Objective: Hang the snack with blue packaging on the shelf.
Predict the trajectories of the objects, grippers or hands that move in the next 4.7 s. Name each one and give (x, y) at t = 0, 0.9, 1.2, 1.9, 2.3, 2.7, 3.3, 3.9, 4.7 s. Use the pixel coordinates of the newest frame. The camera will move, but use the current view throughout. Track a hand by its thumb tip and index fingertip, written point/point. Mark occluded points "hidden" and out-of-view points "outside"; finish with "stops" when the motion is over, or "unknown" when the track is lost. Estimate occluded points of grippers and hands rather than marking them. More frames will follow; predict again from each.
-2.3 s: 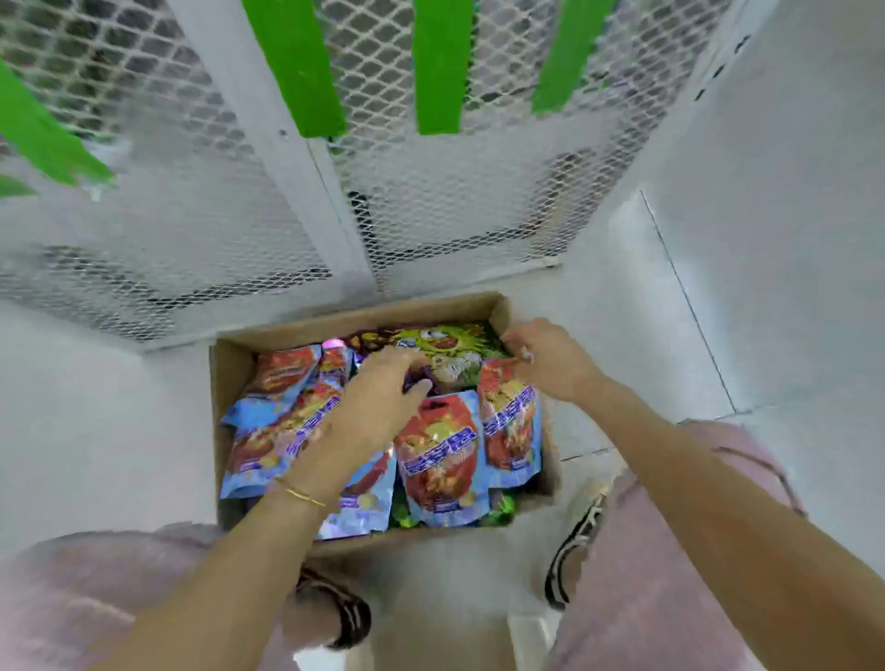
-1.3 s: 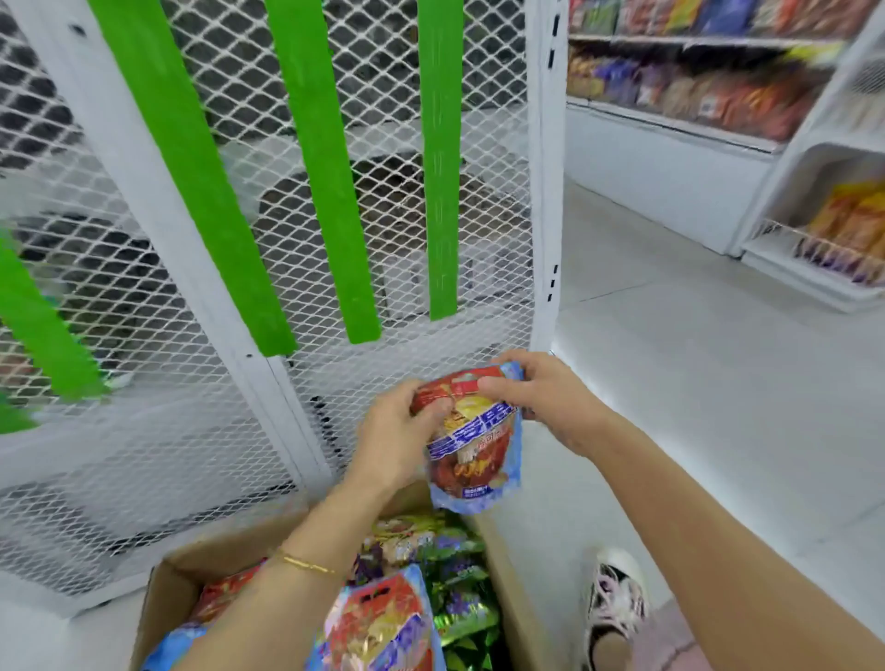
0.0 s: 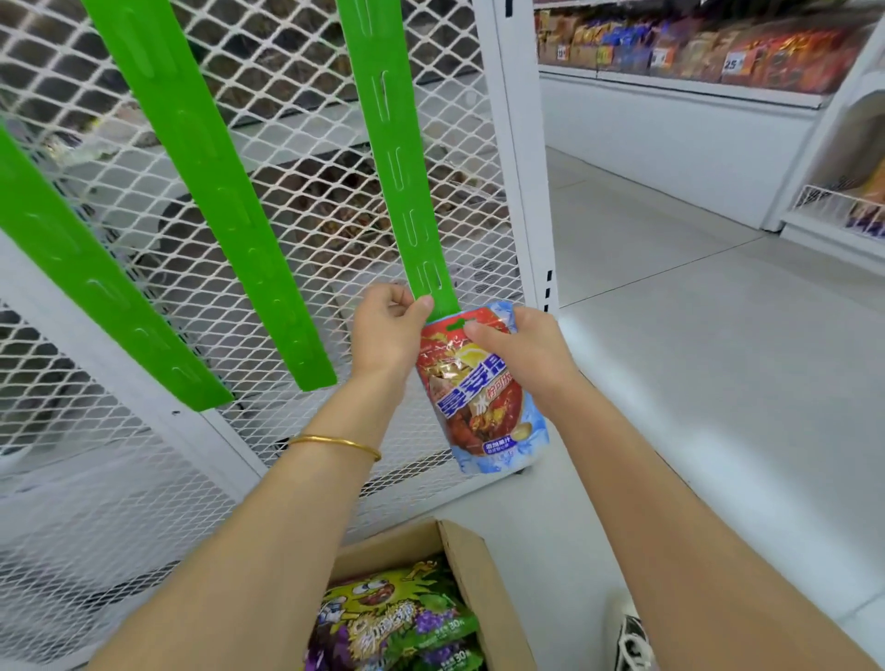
blue and red snack pouch: (480, 390) (459, 375) (425, 407) stops
blue and red snack pouch: outside outside outside (369, 580) (461, 378) (463, 370) (466, 347) (419, 350) (419, 350)
left hand: (427, 296)/(418, 305) (430, 319)/(425, 311) (364, 453)/(360, 421) (346, 547)/(341, 538) (397, 264)/(385, 252) (413, 254)/(422, 260) (413, 257)/(427, 248) (330, 452)/(328, 409) outside
right hand: (465, 325)/(469, 330) (470, 353)/(500, 340) (432, 528)/(443, 516) (362, 510)/(356, 499) (454, 327)/(455, 321) (455, 310)/(456, 309) (444, 279)/(451, 289) (433, 455)/(448, 426) (329, 602)/(322, 596)

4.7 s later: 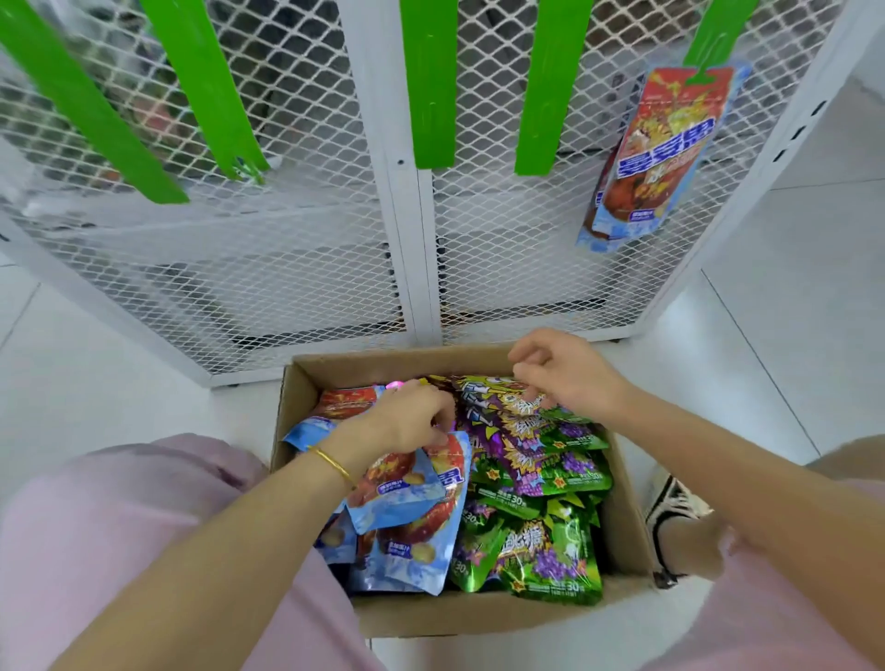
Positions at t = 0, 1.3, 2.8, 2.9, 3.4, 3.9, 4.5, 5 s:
blue and red snack pouch: (394, 488) (809, 89) (701, 115) stops
blue and red snack pouch: hidden hidden (387, 430) (387, 430) (377, 418) (459, 338) (788, 258) (816, 53)
left hand: (448, 434)/(448, 424) outside (374, 350)/(378, 335) (365, 350)/(371, 334) (369, 358)/(374, 358) (398, 316)/(404, 311) (766, 116)/(821, 86) outside
right hand: (515, 363)/(508, 358) outside/(808, 5) (404, 430)/(412, 393) (391, 468)/(409, 415) (400, 411)/(412, 419) (539, 312)/(532, 317) (792, 161)/(720, 177) outside

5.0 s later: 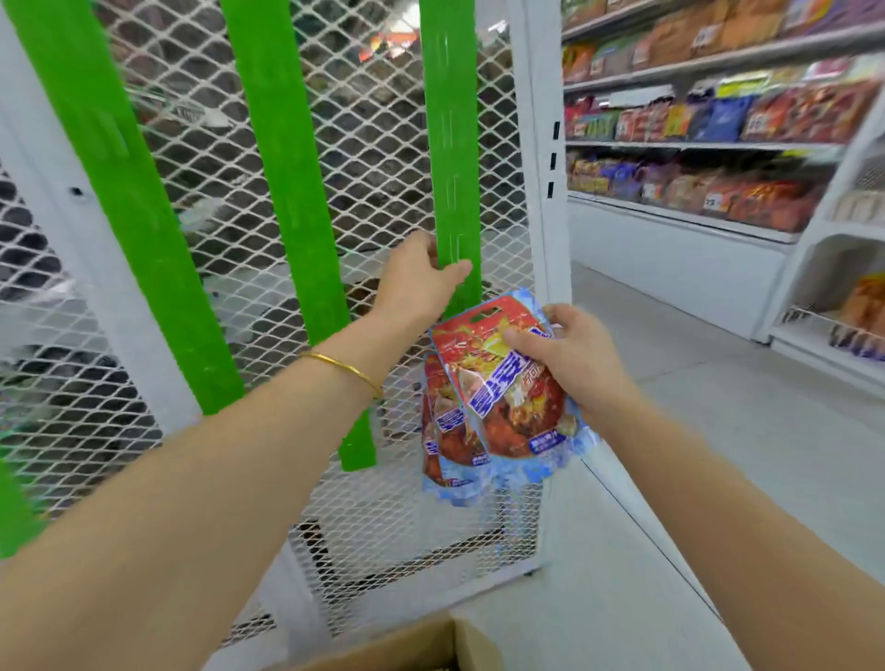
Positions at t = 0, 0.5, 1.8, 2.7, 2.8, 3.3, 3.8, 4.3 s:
blue and red snack pouch: (509, 387) (487, 359) hidden (473, 424) stops
blue and red snack pouch: hidden hidden outside outside outside (491, 438) (495, 316) (490, 343)
left hand: (474, 265)/(454, 261) (474, 258)/(472, 269) outside outside outside (439, 391)/(421, 365) (460, 199)/(454, 221) (455, 197)/(454, 219)
right hand: (501, 336)/(516, 324) (486, 288)/(503, 304) outside outside/(274, 655) outside/(265, 665) (498, 388)/(492, 375) (496, 249)/(499, 267) (487, 272)/(494, 290)

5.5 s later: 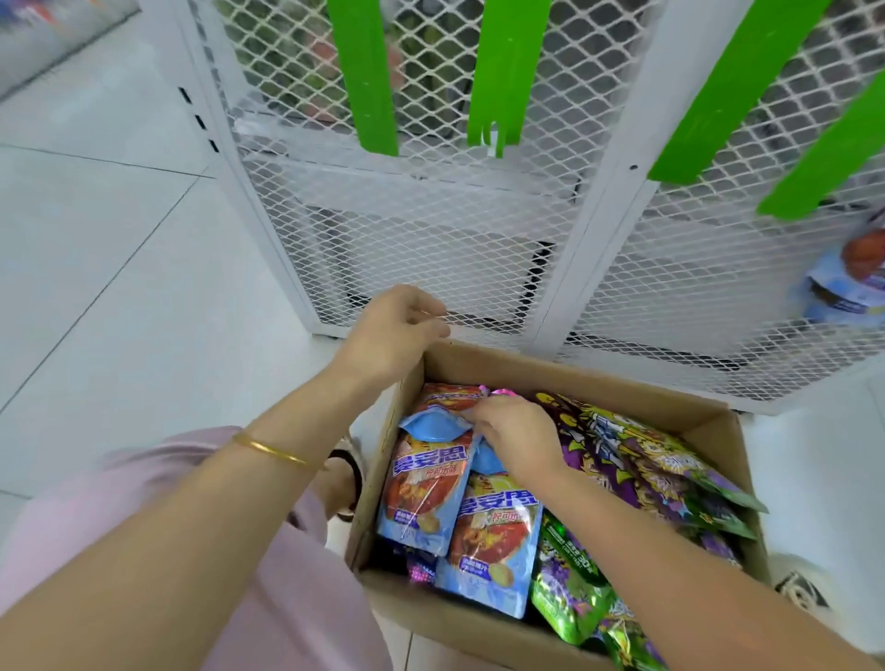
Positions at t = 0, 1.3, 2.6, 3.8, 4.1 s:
blue and red snack pouch: (442, 414) (537, 379) outside hidden hidden
left hand: (444, 322)/(445, 309) (520, 378)/(527, 370) unknown
right hand: (482, 420)/(471, 421) (627, 445)/(609, 435) unknown

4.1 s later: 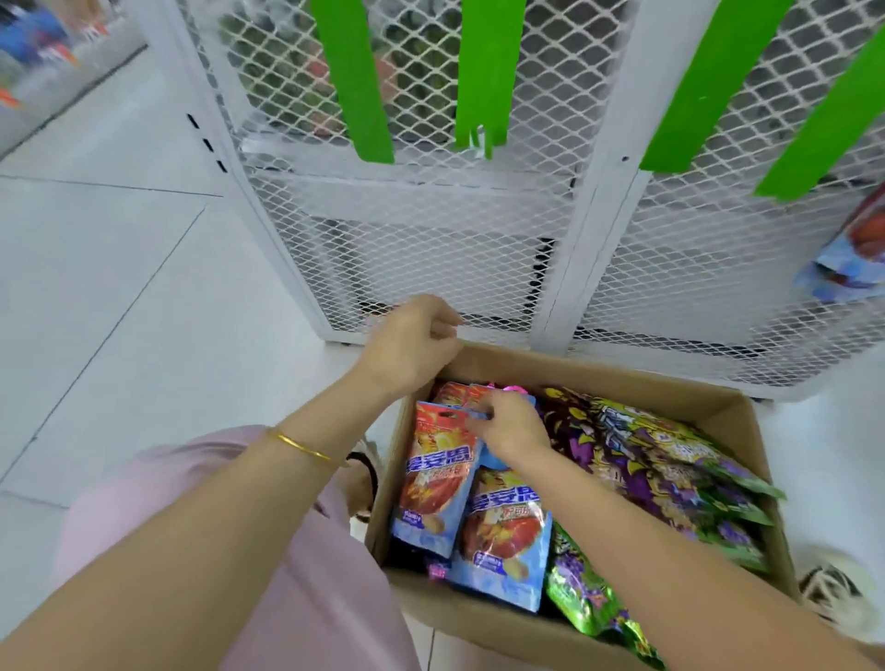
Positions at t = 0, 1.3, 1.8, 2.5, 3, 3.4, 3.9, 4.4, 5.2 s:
blue and red snack pouch: (437, 475) hidden hidden hidden hidden outside outside stops
blue and red snack pouch: (467, 398) (467, 398) (467, 398) (467, 398) (467, 398) (467, 398) (467, 398) (466, 419) (602, 350)

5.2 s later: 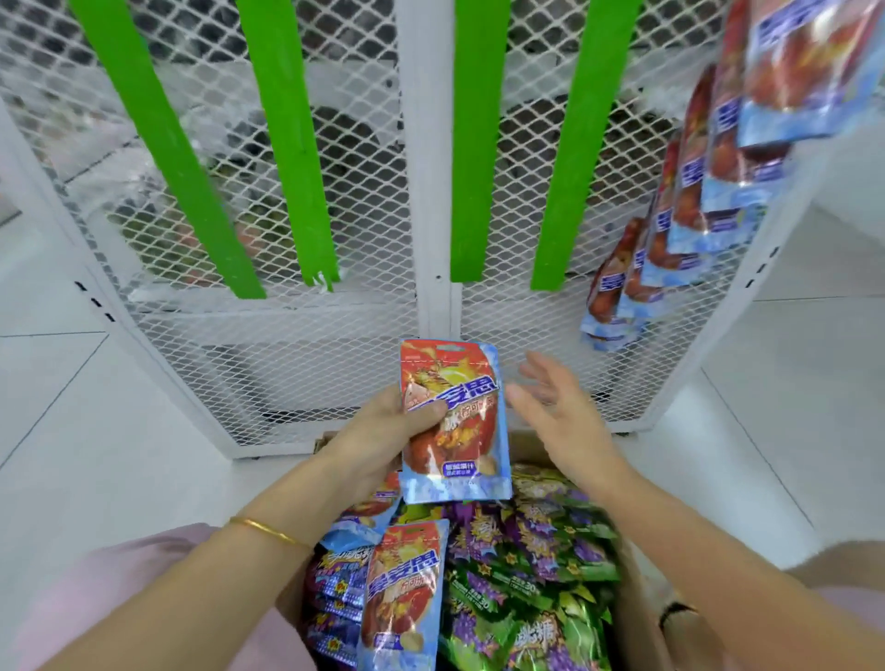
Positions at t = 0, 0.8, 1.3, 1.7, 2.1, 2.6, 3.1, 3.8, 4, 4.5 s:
blue and red snack pouch: (454, 419) outside outside outside outside stops
blue and red snack pouch: (366, 512) (366, 512) (366, 512) (366, 512) (366, 512) (356, 505) (357, 470) outside outside outside
left hand: (447, 409)/(457, 397) outside outside outside (424, 379)/(426, 367) (309, 434)/(311, 423) (316, 433)/(298, 419) (769, 25)/(748, 13) outside outside
right hand: (506, 384)/(518, 348) outside outside outside (472, 368)/(467, 355) (386, 497)/(402, 487) (378, 459)/(370, 457) (847, 86)/(856, 64) outside outside

